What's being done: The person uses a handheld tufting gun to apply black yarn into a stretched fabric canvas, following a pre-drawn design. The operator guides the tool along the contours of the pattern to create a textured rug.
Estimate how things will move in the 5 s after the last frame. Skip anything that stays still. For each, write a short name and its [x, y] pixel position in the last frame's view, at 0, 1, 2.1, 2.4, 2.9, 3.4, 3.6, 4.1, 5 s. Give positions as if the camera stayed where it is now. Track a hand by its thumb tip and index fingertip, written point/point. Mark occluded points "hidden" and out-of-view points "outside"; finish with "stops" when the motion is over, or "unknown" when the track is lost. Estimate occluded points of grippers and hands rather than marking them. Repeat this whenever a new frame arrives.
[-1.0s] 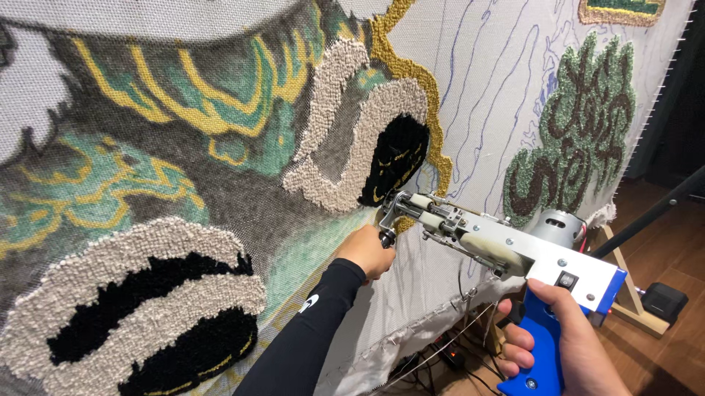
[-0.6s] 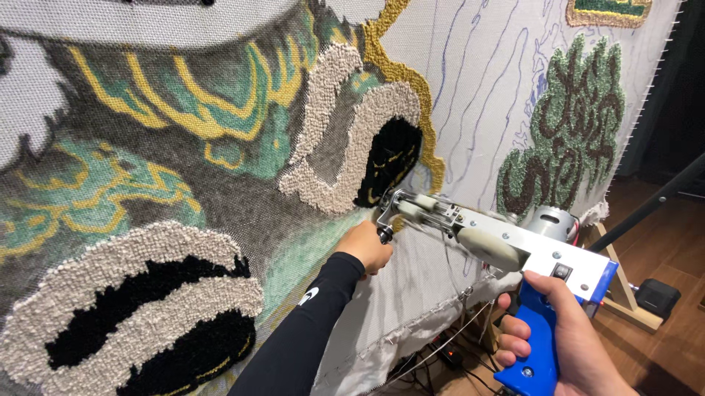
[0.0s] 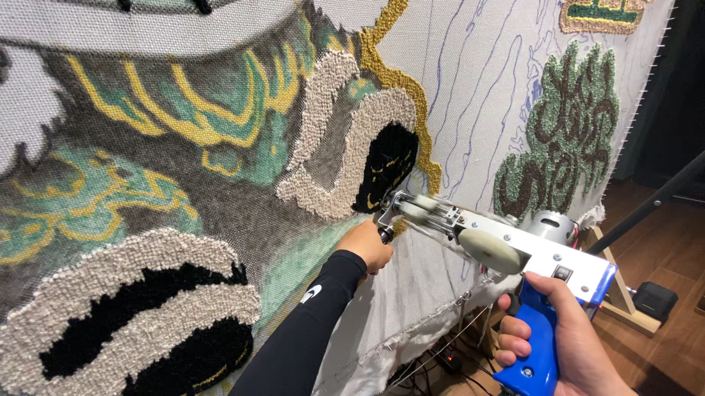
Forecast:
blue and silver tufting gun: [522, 250] [528, 247] [537, 242] [535, 235] [536, 229] [542, 224] [547, 221] [550, 214] [543, 208]
left hand: [386, 249]/[376, 256] [392, 246]/[377, 246] [404, 237]/[389, 242] [403, 235]/[386, 236] [402, 231]/[388, 233] [407, 226]/[395, 231] [412, 224]/[399, 229] [416, 220]/[402, 222] [417, 214]/[406, 221]
right hand: [530, 277]/[504, 304] [537, 275]/[509, 301] [546, 276]/[519, 302] [545, 268]/[516, 294] [545, 261]/[518, 287] [552, 254]/[523, 281] [559, 255]/[524, 277] [562, 250]/[525, 271] [553, 243]/[530, 263]

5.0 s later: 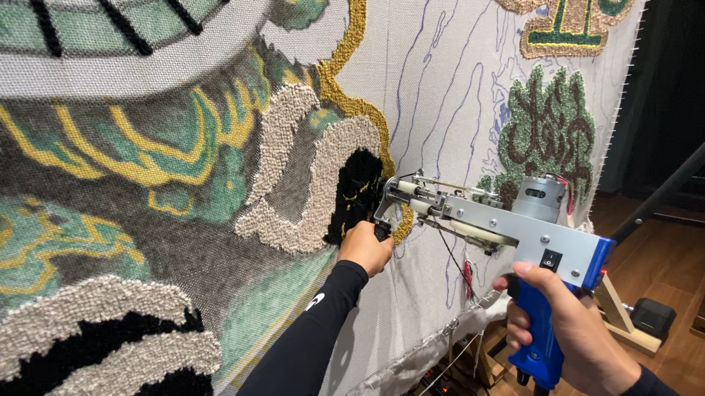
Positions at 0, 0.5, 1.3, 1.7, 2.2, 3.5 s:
blue and silver tufting gun: [510, 230] [512, 220] [517, 197] [518, 193] [517, 190] [629, 226]
left hand: [390, 240]/[380, 247] [394, 233]/[384, 239] [397, 222]/[388, 229] [397, 215]/[391, 224] [403, 211]/[397, 225] [508, 235]/[512, 235]
right hand: [520, 266]/[502, 287] [524, 262]/[502, 282] [530, 236]/[515, 260] [533, 233]/[522, 258] [533, 230]/[530, 256] outside/[645, 266]

